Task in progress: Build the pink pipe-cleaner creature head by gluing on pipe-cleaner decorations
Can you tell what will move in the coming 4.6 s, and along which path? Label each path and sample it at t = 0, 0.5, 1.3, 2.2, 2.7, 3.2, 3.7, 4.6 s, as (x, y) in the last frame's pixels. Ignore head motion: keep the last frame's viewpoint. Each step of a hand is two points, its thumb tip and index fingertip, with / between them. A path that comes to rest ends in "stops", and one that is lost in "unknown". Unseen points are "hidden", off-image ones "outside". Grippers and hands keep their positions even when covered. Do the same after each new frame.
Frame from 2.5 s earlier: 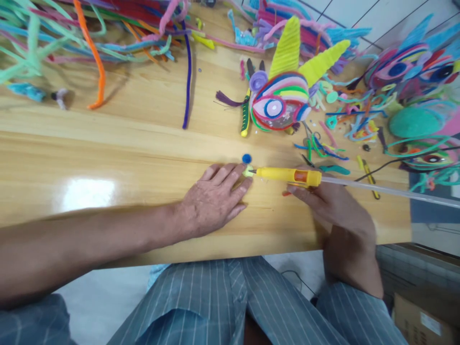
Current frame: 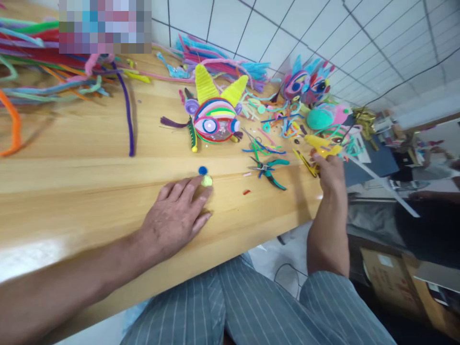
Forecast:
yellow hot glue gun: (323, 148) (316, 152) (301, 161) stops
small blue pipe-cleaner coil: (203, 171) (203, 171) (204, 173) (207, 181) (204, 182) (204, 181) (205, 183) (210, 179)
left hand: (205, 206)/(210, 189) (207, 206)/(210, 188) (209, 208)/(211, 188) (209, 209)/(211, 188) (209, 209)/(212, 186) (210, 209)/(211, 188) (207, 208)/(211, 191) (202, 196)/(202, 188)

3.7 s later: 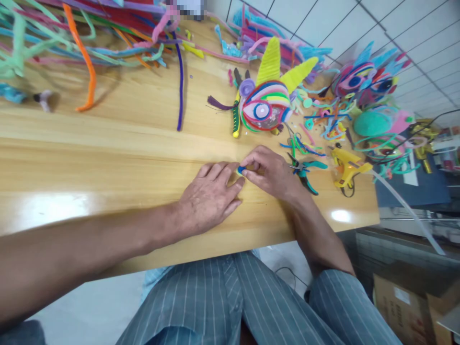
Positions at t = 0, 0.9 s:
left hand: (236, 196)/(242, 179) (239, 182)/(239, 175)

